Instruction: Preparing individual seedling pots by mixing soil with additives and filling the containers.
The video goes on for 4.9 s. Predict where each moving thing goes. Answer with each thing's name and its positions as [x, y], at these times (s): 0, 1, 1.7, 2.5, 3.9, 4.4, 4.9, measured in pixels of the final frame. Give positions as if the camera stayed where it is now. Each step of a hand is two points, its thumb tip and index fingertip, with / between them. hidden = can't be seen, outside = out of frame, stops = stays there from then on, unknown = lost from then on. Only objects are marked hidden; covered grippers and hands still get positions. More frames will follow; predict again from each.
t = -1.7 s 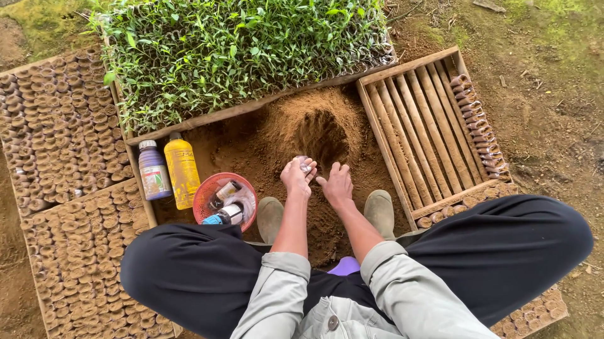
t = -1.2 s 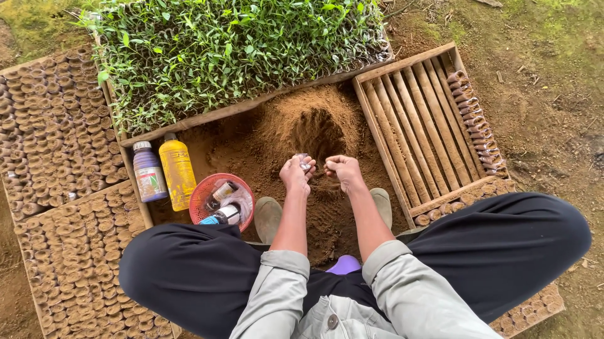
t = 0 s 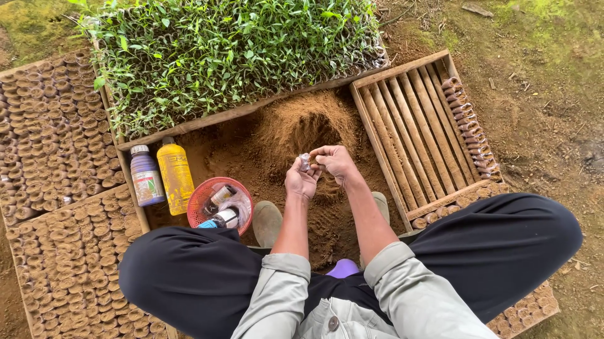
right hand: [317, 159]/[312, 152] [319, 161]/[310, 155] [318, 161]/[321, 163] [333, 165]/[339, 165] [315, 158]/[306, 154] [315, 156]/[313, 154] [316, 158]/[319, 159]

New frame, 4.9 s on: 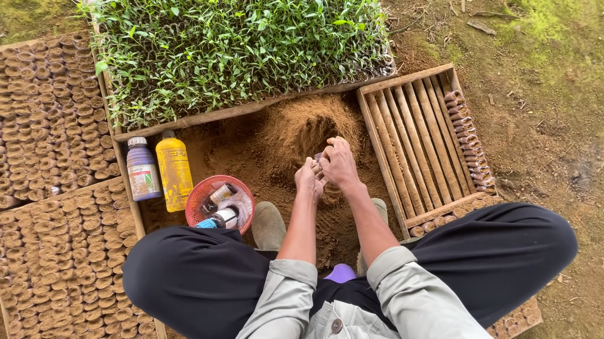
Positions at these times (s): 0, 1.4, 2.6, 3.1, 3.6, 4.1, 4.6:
left hand: [306, 158]/[314, 161] [294, 151]/[304, 146] [297, 152]/[305, 148] [295, 152]/[304, 148] [297, 152]/[306, 149] [296, 152]/[305, 149] [303, 159]/[312, 158]
right hand: [321, 160]/[325, 161] [332, 148]/[331, 145] [314, 165]/[314, 166] [324, 160]/[320, 156] [323, 159]/[313, 151] [324, 156]/[313, 151] [318, 161]/[317, 159]

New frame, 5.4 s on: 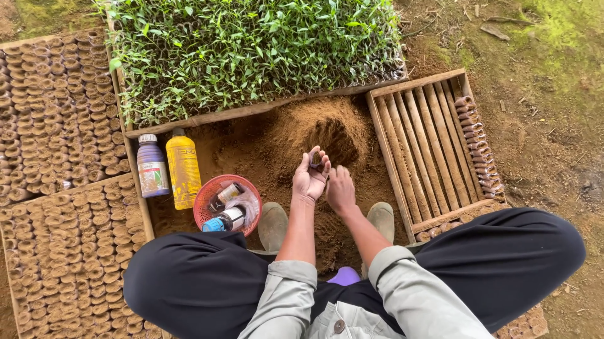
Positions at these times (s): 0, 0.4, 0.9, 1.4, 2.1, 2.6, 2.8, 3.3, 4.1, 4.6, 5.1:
right hand: [331, 180]/[332, 169] [330, 185]/[326, 187] [326, 148]/[325, 145] [319, 156]/[312, 153] [318, 160]/[317, 161] [315, 167]/[313, 157] [316, 164]/[314, 156] [332, 153]/[332, 144] [330, 172]/[330, 166] [323, 152]/[317, 145] [334, 149]/[332, 144]

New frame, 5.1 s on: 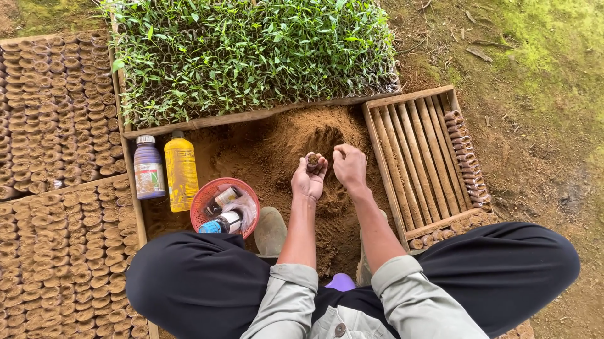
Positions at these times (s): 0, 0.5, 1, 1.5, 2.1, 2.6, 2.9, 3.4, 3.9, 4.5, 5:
small plastic seedling bag: [312, 163] [312, 160] [315, 162] [316, 162] [325, 161] [358, 176] [379, 185] [447, 147] [444, 134] [438, 134] [436, 114]
left hand: [299, 156]/[309, 152] [300, 154]/[311, 148] [301, 155]/[310, 150] [302, 154]/[311, 149] [311, 154]/[323, 152] [353, 163]/[363, 168] [381, 172]/[385, 178] [427, 158]/[418, 152] [441, 151]/[440, 136] [441, 146]/[443, 128] [384, 147]/[387, 137]
right hand: [335, 154]/[332, 149] [328, 190]/[326, 192] [322, 156]/[320, 151] [323, 152]/[324, 148] [332, 152]/[334, 147] [367, 170]/[363, 166] [392, 179]/[388, 176] [459, 146]/[458, 142] [459, 127]/[455, 127] [450, 128]/[452, 128] [421, 130]/[424, 126]

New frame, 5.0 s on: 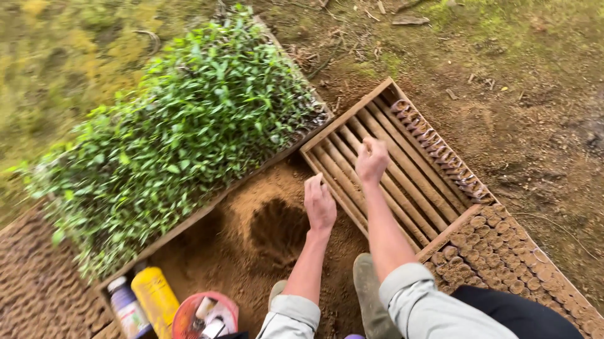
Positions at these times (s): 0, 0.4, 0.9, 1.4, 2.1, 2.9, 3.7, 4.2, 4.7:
small plastic seedling bag: hidden hidden hidden hidden hidden hidden [192, 308] [224, 285] [259, 263]
left hand: [324, 185]/[323, 173] [270, 249]/[265, 245] [247, 272]/[245, 263] [211, 314]/[215, 311] [213, 322]/[210, 321] [209, 333]/[206, 326] [206, 330]/[207, 324] [215, 282]/[218, 281] [248, 257]/[250, 256]
right hand: [363, 146]/[363, 140] [279, 230]/[277, 228] [251, 251]/[254, 246] [201, 289]/[205, 285] [196, 311]/[204, 302] [206, 303]/[210, 306] [193, 304]/[190, 304] [225, 280]/[226, 278] [261, 249]/[260, 255]

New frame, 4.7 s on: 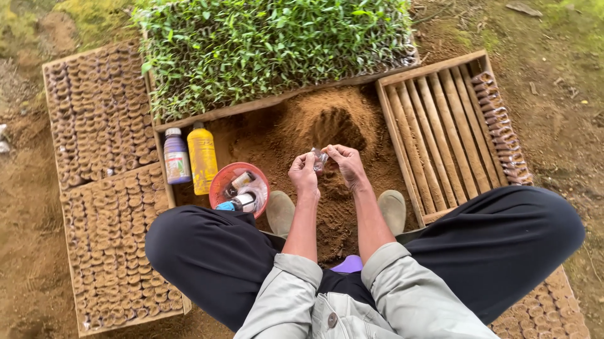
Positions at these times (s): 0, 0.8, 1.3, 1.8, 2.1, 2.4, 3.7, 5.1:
small plastic seedling bag: [319, 159] [347, 160] [346, 160] [343, 164] [346, 163] [340, 164] [327, 161] [328, 157]
left hand: [310, 152]/[312, 153] [340, 152]/[342, 152] [339, 154]/[342, 156] [335, 155]/[340, 157] [336, 154]/[341, 155] [335, 154]/[338, 156] [316, 153]/[320, 155] [316, 150]/[322, 150]
right hand: [328, 144]/[323, 151] [351, 161]/[351, 161] [344, 161]/[346, 154] [347, 162]/[345, 158] [342, 163]/[343, 157] [338, 160]/[342, 152] [348, 160]/[348, 158] [336, 148]/[334, 147]

